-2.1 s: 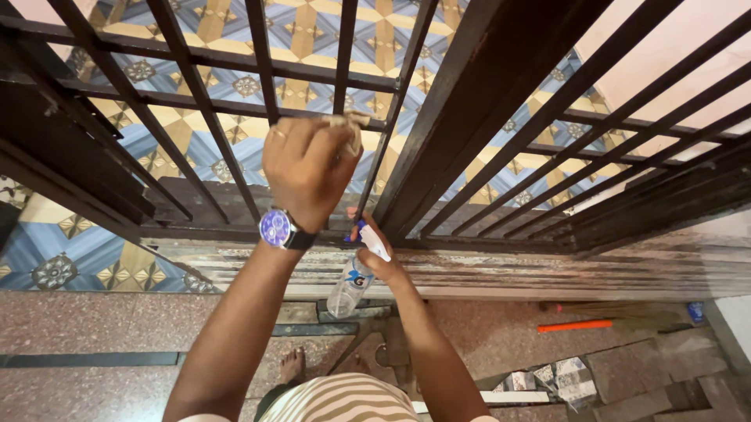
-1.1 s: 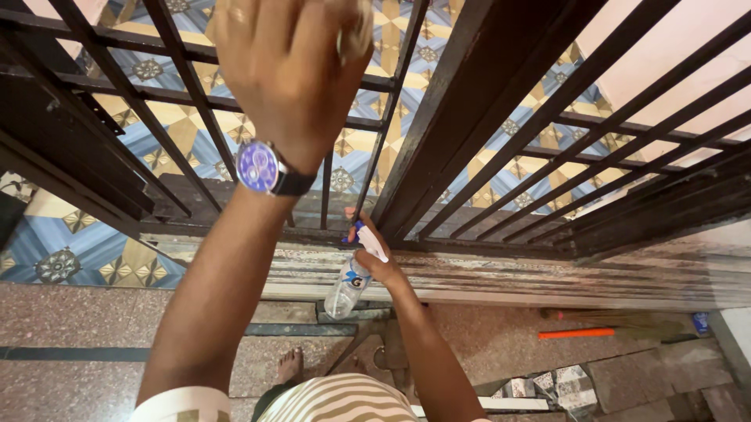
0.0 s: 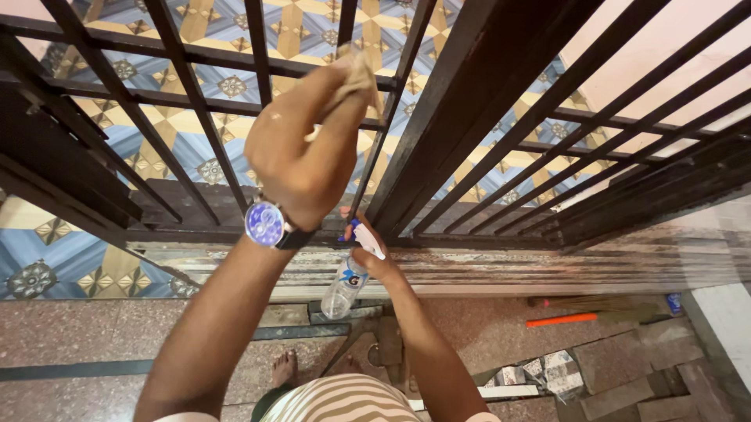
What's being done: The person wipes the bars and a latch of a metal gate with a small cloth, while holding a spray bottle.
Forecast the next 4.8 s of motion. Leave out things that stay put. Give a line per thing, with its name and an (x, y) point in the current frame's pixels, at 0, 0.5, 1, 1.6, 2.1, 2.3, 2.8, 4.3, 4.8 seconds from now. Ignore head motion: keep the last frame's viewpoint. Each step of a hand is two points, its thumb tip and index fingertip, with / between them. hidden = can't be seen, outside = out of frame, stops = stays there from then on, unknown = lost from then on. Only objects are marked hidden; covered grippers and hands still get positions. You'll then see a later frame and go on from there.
small beige cloth: (357, 82) (395, 75) (393, 105) (363, 89) (337, 75) (328, 123) hidden (327, 129) (370, 126)
left hand: (347, 100)/(358, 88) (386, 71)/(392, 52) (375, 89)/(388, 78) (360, 102)/(374, 51) (369, 95)/(386, 77) (355, 138)/(362, 120) (349, 127)/(357, 121) (356, 144)/(355, 141) (355, 152)/(354, 156)
right hand: (358, 258)/(344, 212) (355, 250)/(347, 215) (355, 252)/(346, 232) (357, 250)/(349, 208) (357, 256)/(346, 212) (356, 255)/(346, 213) (355, 254)/(345, 228) stops

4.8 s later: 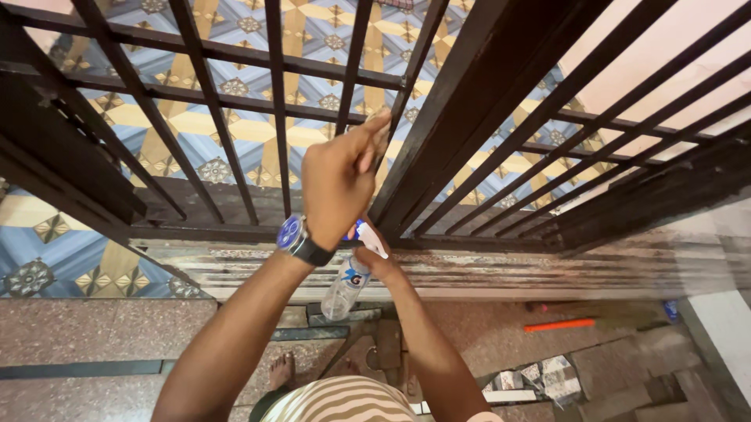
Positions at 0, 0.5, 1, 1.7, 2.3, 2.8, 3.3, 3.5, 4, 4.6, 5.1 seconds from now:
small beige cloth: (379, 129) (311, 225) (309, 212) (328, 228) (342, 217) (322, 222) (333, 230) (332, 230) (335, 225) (330, 238) (332, 235)
clear spray bottle with white and blue trigger: (352, 275) (354, 272) (350, 273) (347, 294) (366, 304) (409, 274) (401, 264) (402, 269) (399, 264) (397, 258) (396, 259)
left hand: (364, 155)/(363, 158) (296, 213)/(303, 217) (306, 223)/(308, 215) (320, 224)/(327, 210) (333, 232)/(338, 200) (326, 248)/(333, 224) (339, 234)/(329, 217) (333, 237)/(334, 222) (336, 239)/(334, 214) (333, 243)/(317, 226) (336, 233)/(315, 214)
right hand: (357, 252)/(348, 227) (363, 249)/(350, 212) (358, 249)/(348, 210) (361, 276)/(358, 259) (369, 285)/(355, 246) (420, 256)/(419, 245) (410, 254)/(405, 239) (410, 254)/(404, 239) (407, 250)/(404, 235) (408, 245)/(404, 228) (407, 248)/(406, 224)

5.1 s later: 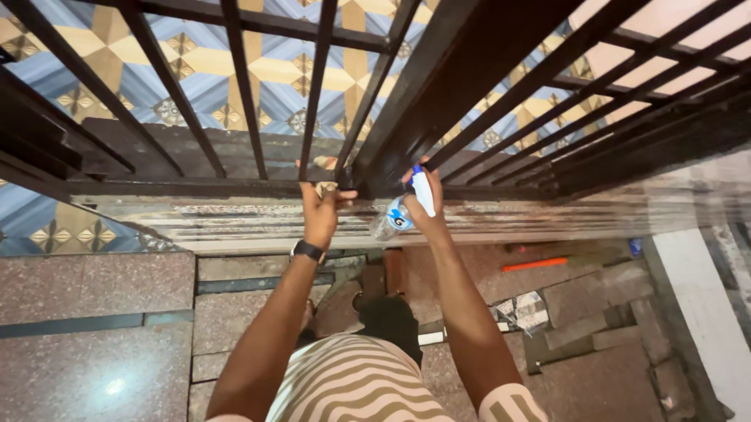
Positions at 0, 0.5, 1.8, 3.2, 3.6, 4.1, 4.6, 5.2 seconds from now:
small beige cloth: (326, 189) (322, 187) (321, 230) (320, 221) (318, 199) (325, 193) (316, 195) (323, 195)
left hand: (331, 186)/(306, 166) (326, 187)/(307, 167) (300, 227)/(320, 212) (302, 212)/(311, 210) (305, 205)/(301, 198) (336, 191)/(337, 195) (315, 193)/(304, 191) (329, 187)/(336, 194)

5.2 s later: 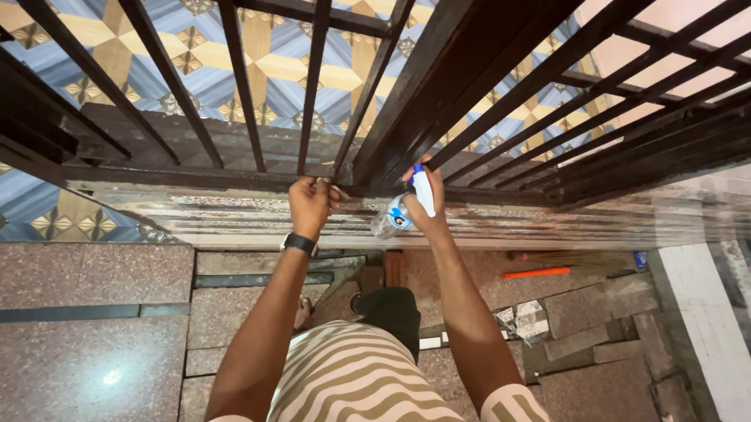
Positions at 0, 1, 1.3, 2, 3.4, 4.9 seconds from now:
small beige cloth: (320, 185) (325, 186) (327, 184) (324, 168) (331, 150) (335, 126)
left hand: (326, 177)/(333, 185) (329, 186)/(335, 185) (328, 189)/(333, 184) (326, 172)/(333, 167) (334, 159)/(332, 154) (335, 135)/(347, 135)

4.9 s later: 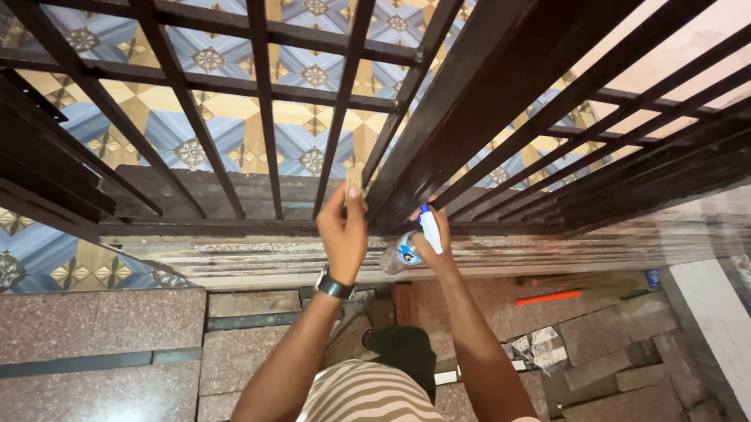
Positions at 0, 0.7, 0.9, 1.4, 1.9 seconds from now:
small beige cloth: (353, 178) (377, 165) (377, 162) (376, 164) (378, 147)
left hand: (354, 187)/(364, 185) (388, 171)/(366, 137) (387, 166)/(368, 132) (371, 176)/(369, 142) (381, 165)/(369, 148)

